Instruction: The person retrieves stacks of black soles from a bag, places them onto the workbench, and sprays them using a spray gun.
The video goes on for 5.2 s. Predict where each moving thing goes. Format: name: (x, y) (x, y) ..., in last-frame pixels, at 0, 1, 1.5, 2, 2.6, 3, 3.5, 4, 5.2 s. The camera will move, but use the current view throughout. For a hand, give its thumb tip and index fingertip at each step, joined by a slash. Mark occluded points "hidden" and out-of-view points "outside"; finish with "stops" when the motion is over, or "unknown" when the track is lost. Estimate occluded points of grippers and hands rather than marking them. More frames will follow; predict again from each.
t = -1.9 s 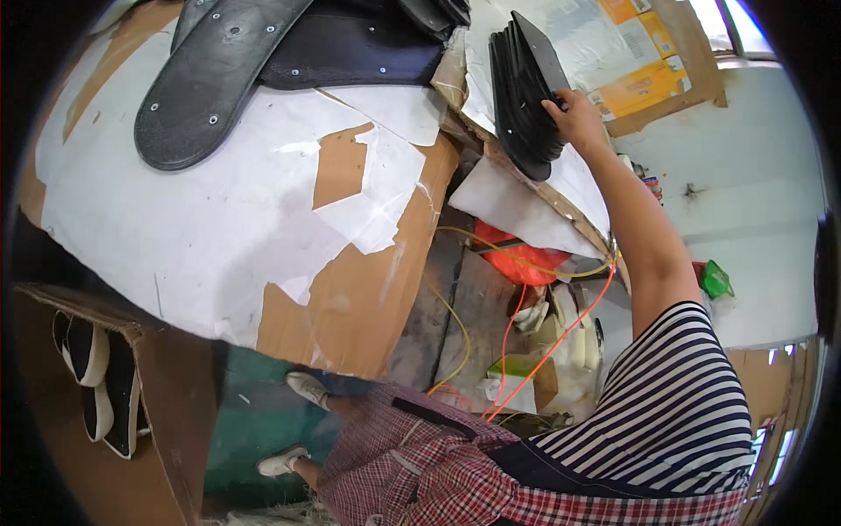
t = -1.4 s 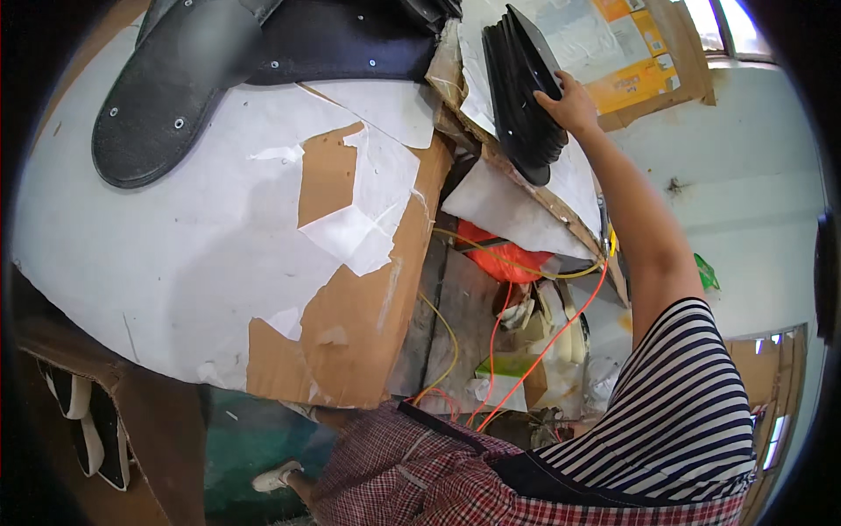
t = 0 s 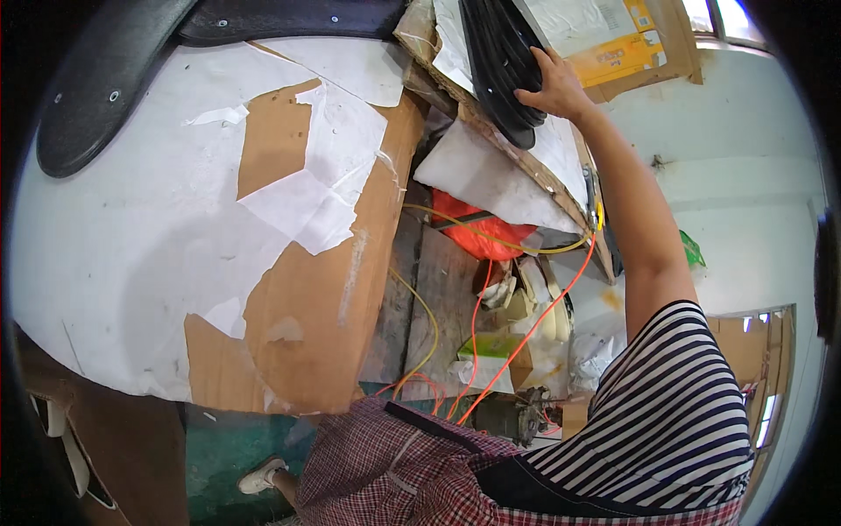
left hand: outside outside outside (332, 512)/(338, 506) (333, 513)/(338, 509) (353, 504)/(355, 500) (343, 523)/(341, 515) outside outside
right hand: (517, 92)/(535, 46) (510, 99)/(539, 46) (509, 97)/(538, 46) (511, 97)/(539, 46) (537, 65)/(548, 33) (292, 459)/(257, 482) (273, 519)/(250, 515) outside outside

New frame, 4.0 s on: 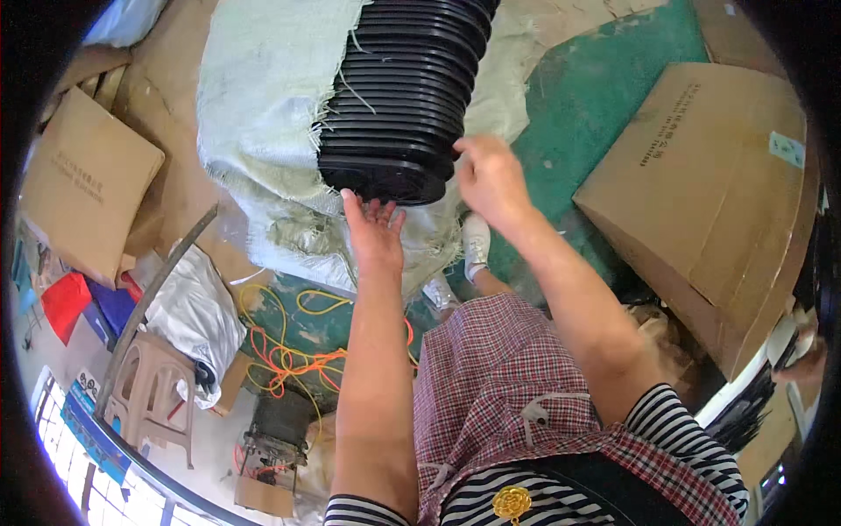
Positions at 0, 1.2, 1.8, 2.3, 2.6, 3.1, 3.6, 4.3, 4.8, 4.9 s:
stack of black soles: (390, 147) (368, 201) (361, 221) (401, 224) (412, 237) (427, 251) (548, 314) (632, 484) (577, 523) (578, 519)
left hand: (343, 192)/(363, 193) (303, 266)/(324, 236) (288, 258)/(307, 232) (327, 287)/(352, 264) (341, 285)/(367, 268) (356, 298)/(381, 272) (492, 332)/(515, 309) (654, 504)/(644, 485) outside/(594, 521) (605, 525)/(593, 517)
right hand: (468, 167)/(463, 133) (364, 146)/(385, 122) (346, 209)/(364, 165) (424, 237)/(431, 190) (434, 262)/(440, 215) (465, 281)/(459, 250) (557, 378)/(577, 335) outside/(604, 508) outside outside

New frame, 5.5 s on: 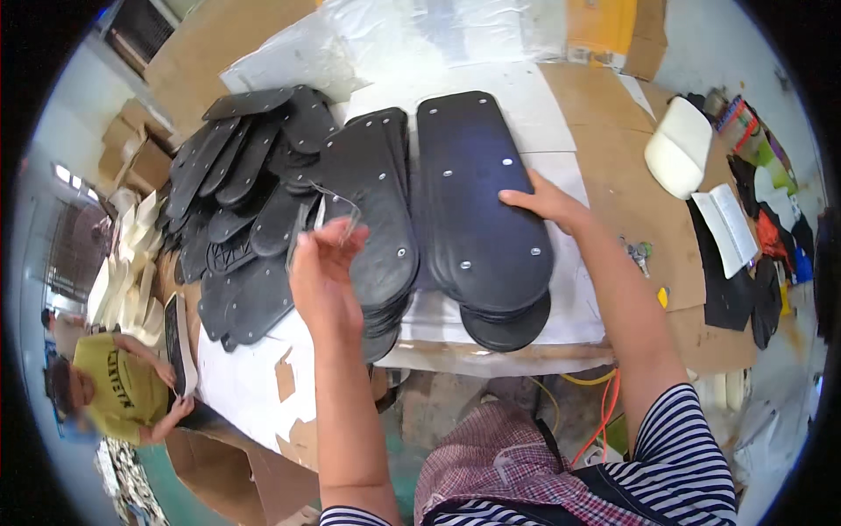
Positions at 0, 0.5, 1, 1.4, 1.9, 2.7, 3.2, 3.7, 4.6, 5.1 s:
stack of black soles: (484, 208) (473, 230) stops
left hand: (306, 235)/(341, 233) (329, 468)/(354, 478) outside outside outside outside outside outside outside outside
right hand: (504, 194)/(510, 172) (341, 490)/(297, 448) outside outside outside outside outside outside outside outside

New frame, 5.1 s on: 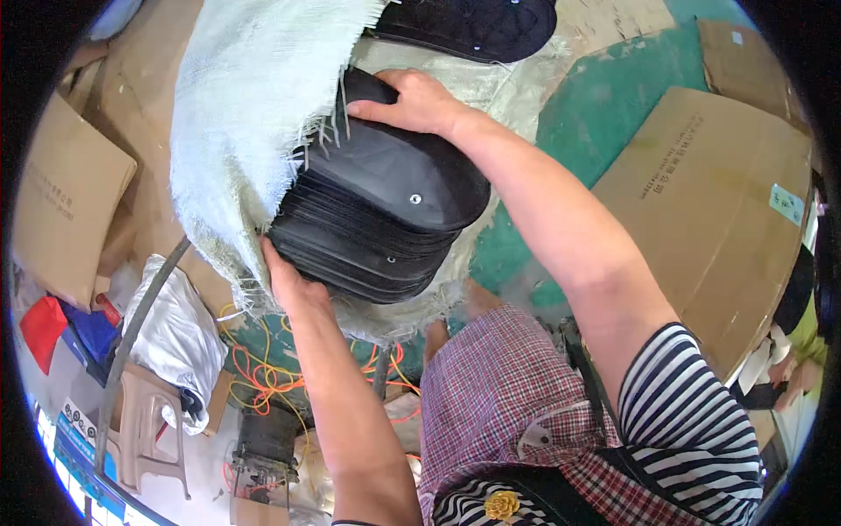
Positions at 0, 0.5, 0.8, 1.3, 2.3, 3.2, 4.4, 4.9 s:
stack of black soles: (381, 191) (385, 255) (381, 255) (405, 265) (509, 299) outside outside outside
left hand: (263, 237)/(281, 226) (289, 303)/(308, 285) (290, 303)/(307, 285) (362, 338)/(354, 310) (398, 327)/(421, 299) (649, 495)/(639, 485) (603, 518)/(612, 509) (610, 502)/(615, 494)
right hand: (351, 118)/(380, 86) (389, 225)/(403, 185) (389, 230)/(395, 192) (454, 292)/(439, 256) (540, 391)/(559, 321) outside outside outside

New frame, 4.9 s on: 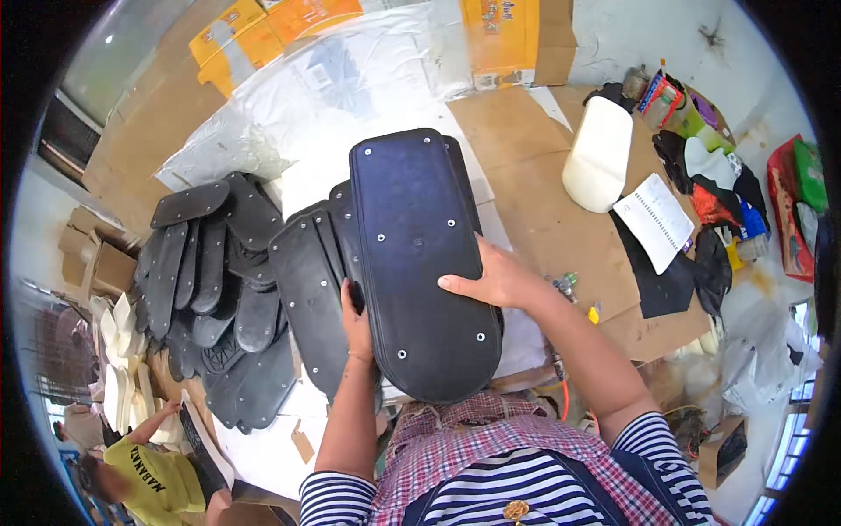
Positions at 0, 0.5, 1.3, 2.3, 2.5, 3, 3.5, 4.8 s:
stack of black soles: (420, 260) (403, 260) (401, 257) (355, 364) (355, 364) (355, 364) hidden hidden
left hand: (364, 295)/(352, 279) (342, 269)/(361, 267) (354, 270)/(380, 268) (303, 508)/(331, 458) outside outside outside outside
right hand: (447, 282)/(466, 236) (470, 206)/(472, 203) unknown

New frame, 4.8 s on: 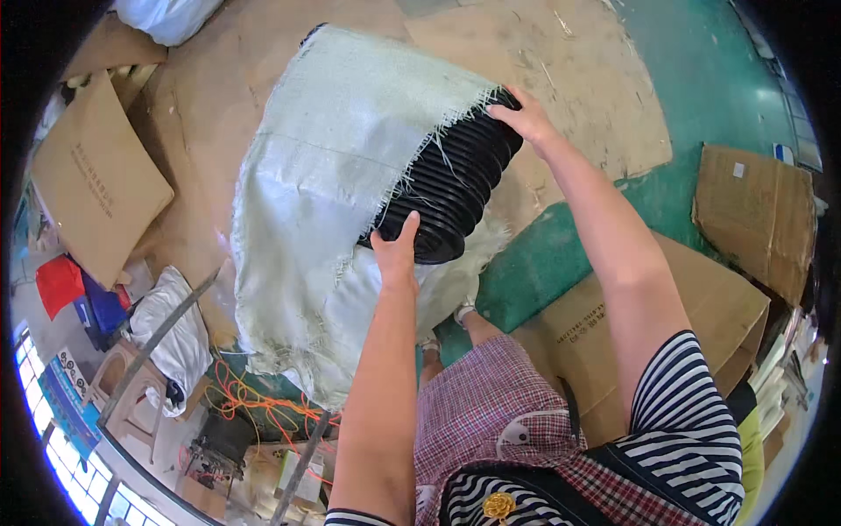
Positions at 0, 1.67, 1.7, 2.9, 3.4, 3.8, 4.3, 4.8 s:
stack of black soles: (427, 210) (397, 292) (397, 291) (361, 330) (355, 332) (377, 354) (392, 393) (508, 419)
left hand: (417, 216)/(390, 221) (378, 285)/(329, 304) (378, 285)/(327, 306) (334, 360)/(312, 350) (316, 340)/(317, 336) (343, 381)/(358, 374) (367, 421)/(381, 410) (432, 448)/(449, 423)
right hand: (494, 113)/(507, 95) (463, 270)/(449, 269) (462, 271)/(448, 268) (400, 343)/(407, 317) (359, 317)/(367, 300) (398, 361)/(400, 351) (430, 418)/(431, 394) (491, 490)/(515, 453)

